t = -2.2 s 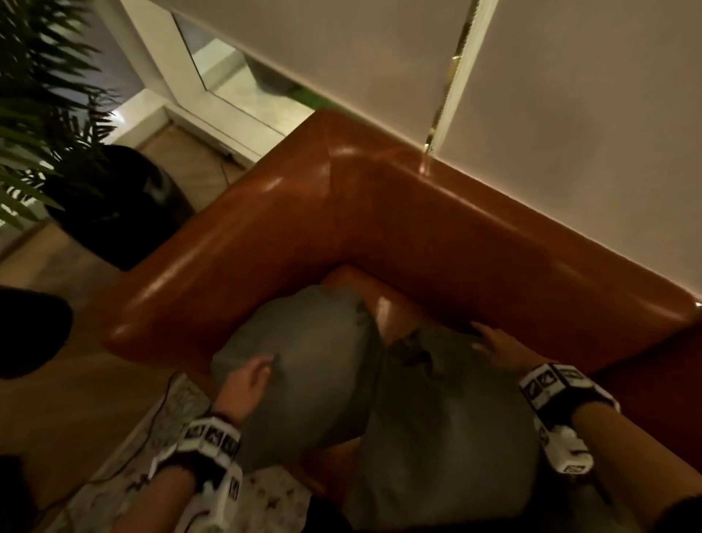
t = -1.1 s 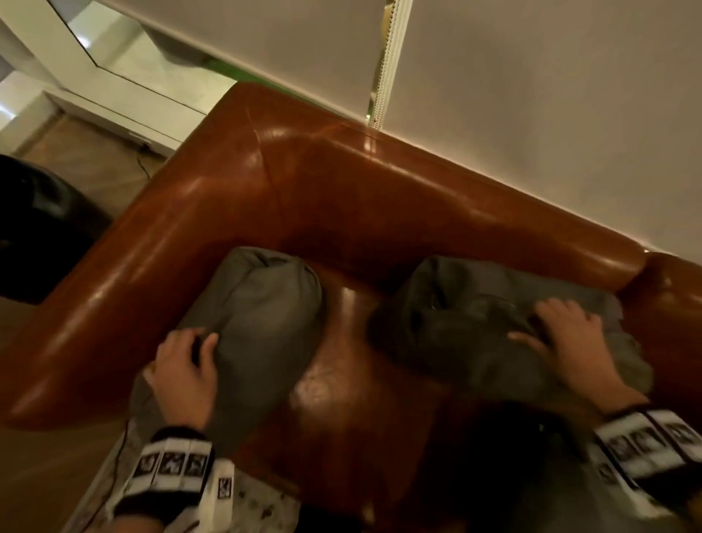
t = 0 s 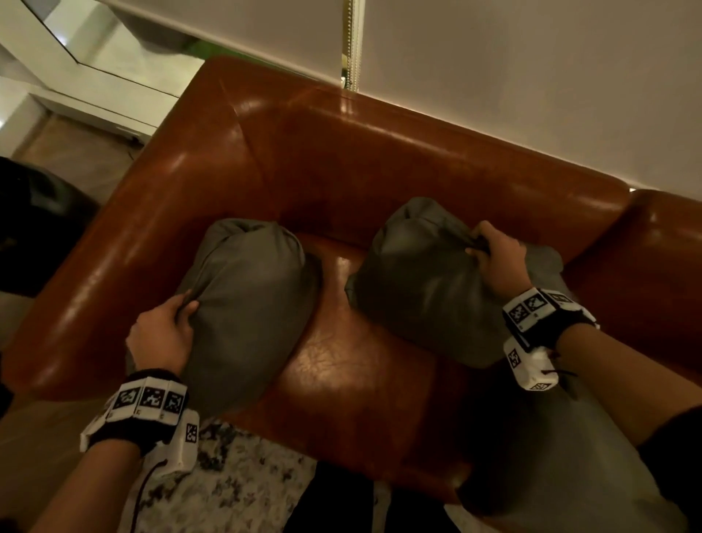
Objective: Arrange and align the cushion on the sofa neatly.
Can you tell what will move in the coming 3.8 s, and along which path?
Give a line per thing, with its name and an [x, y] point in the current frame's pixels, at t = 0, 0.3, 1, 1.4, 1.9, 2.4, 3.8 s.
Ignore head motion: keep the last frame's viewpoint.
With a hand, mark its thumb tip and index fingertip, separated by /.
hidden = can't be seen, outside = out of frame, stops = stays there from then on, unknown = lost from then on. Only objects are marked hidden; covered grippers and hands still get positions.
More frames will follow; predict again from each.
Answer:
gray cushion: [239, 313] [236, 326] [360, 348] hidden hidden hidden hidden
gray cushion: [450, 286] [446, 285] [404, 281] stops
gray cushion: [570, 467] [570, 467] [570, 467] [554, 466] [608, 438] outside outside
left hand: [190, 303]/[183, 296] [184, 312]/[174, 301] [528, 406]/[538, 409] [629, 406]/[604, 383] [696, 399]/[678, 399] outside outside
right hand: [470, 248]/[473, 243] [458, 257]/[461, 249] outside outside outside outside outside

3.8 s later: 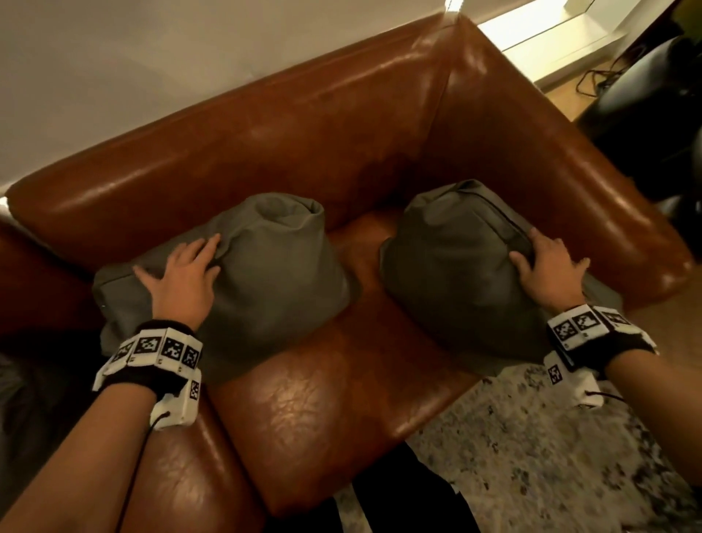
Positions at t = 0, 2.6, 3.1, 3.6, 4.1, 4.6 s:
gray cushion: [230, 286] [363, 238] stops
gray cushion: [483, 280] [485, 277] [506, 262] [503, 263] [501, 265] [490, 275]
left hand: [211, 264]/[211, 231] [422, 167]/[419, 173] [440, 287]/[495, 252] [409, 306]/[454, 272] [409, 299]/[459, 262] [405, 225]/[404, 230]
right hand: [512, 251]/[532, 227] [590, 361]/[583, 351] [453, 314]/[475, 271] [446, 323]/[453, 287] [445, 317]/[453, 276] [501, 357]/[496, 352]

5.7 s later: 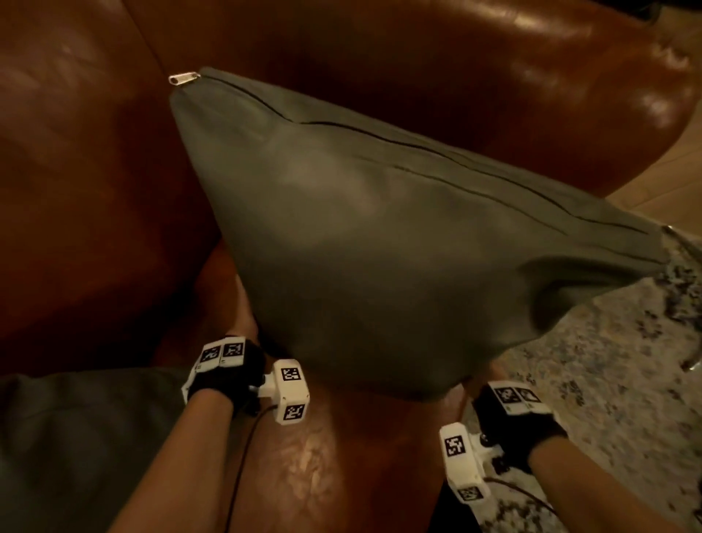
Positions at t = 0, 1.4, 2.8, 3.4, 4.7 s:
gray cushion: [395, 242] [409, 217] [399, 237] [382, 243] [390, 222]
left hand: [291, 302]/[241, 267] [355, 222]/[363, 166] [157, 69]/[153, 63] [207, 87]/[191, 74] [371, 213]/[365, 135]
right hand: [480, 345]/[484, 347] [378, 269]/[394, 203] [649, 223]/[672, 230] [559, 219]/[592, 204] [347, 235]/[375, 145]

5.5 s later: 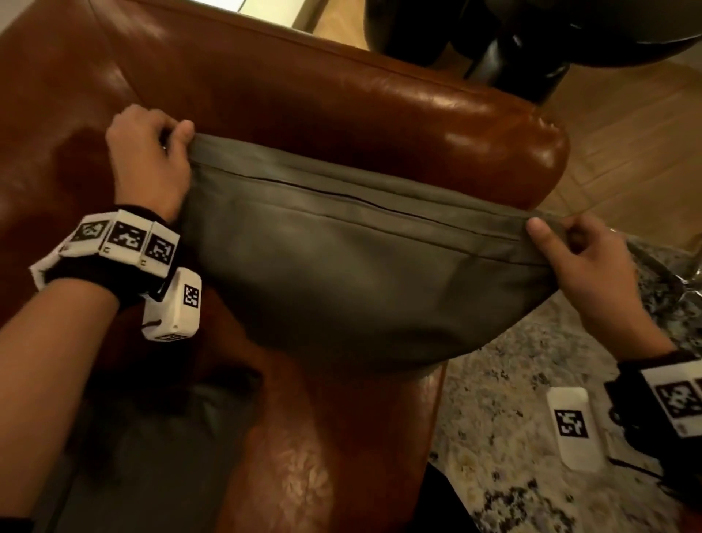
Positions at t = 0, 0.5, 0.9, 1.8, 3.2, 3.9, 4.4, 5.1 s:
gray cushion: [367, 253] [358, 256] [343, 259] [342, 258] [352, 242] [360, 254] [350, 246] [355, 252]
left hand: [183, 116]/[174, 129] [308, 177]/[317, 144] [187, 157]/[188, 141] [111, 162]/[121, 152] [358, 248]/[347, 196] [202, 141]/[195, 144] [339, 223]/[346, 190] [277, 205]/[282, 172]
right hand: [529, 219]/[536, 239] [371, 204]/[379, 151] [456, 222]/[479, 204] [507, 251]/[525, 227] [291, 274]/[315, 210] [528, 228]/[552, 270] [324, 232]/[336, 187] [377, 265]/[383, 217]

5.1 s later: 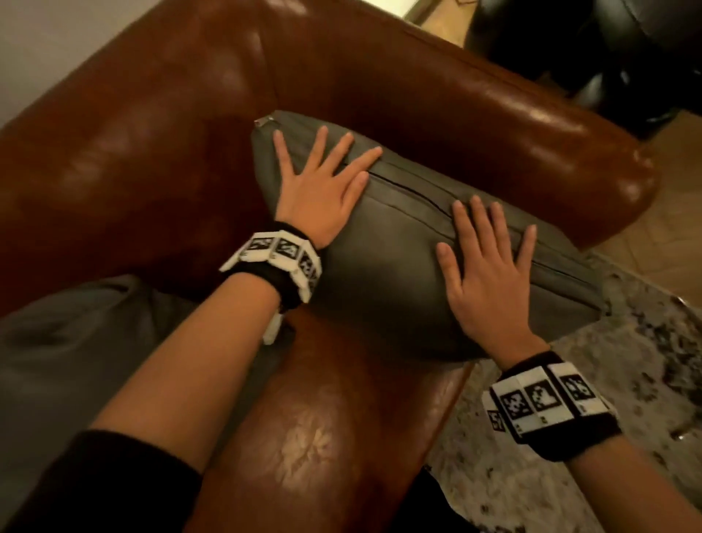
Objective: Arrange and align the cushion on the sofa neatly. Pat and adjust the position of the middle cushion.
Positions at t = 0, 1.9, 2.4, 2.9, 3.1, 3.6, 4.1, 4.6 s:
gray cushion: [99, 363] hidden hidden [21, 459] [79, 384] [58, 395] [55, 384] [39, 419]
gray cushion: [411, 242] [260, 294] stops

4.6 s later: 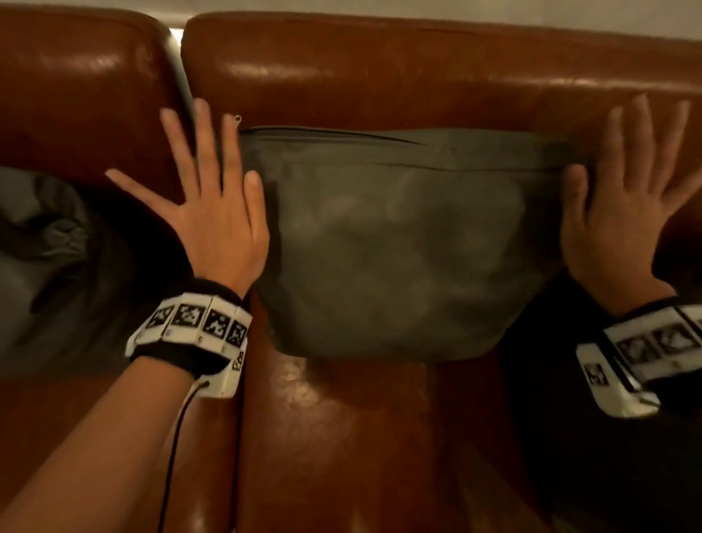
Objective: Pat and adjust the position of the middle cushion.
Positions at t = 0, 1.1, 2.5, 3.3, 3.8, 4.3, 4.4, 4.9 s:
gray cushion: [400, 242] [404, 231] [400, 259] [418, 273] [395, 258] [390, 249] [396, 256] [404, 253]
left hand: [256, 169]/[239, 111] [373, 85]/[376, 70] [191, 166]/[184, 182] [215, 182]/[177, 153] [223, 191]/[226, 162] [197, 153]/[177, 140] [249, 175]/[195, 125] [310, 183]/[302, 145]
right hand: [569, 162]/[608, 108] [398, 117]/[389, 80] [656, 218]/[625, 210] outside [623, 188]/[607, 199] [652, 161]/[658, 163] [562, 189]/[573, 145] [503, 184]/[510, 143]

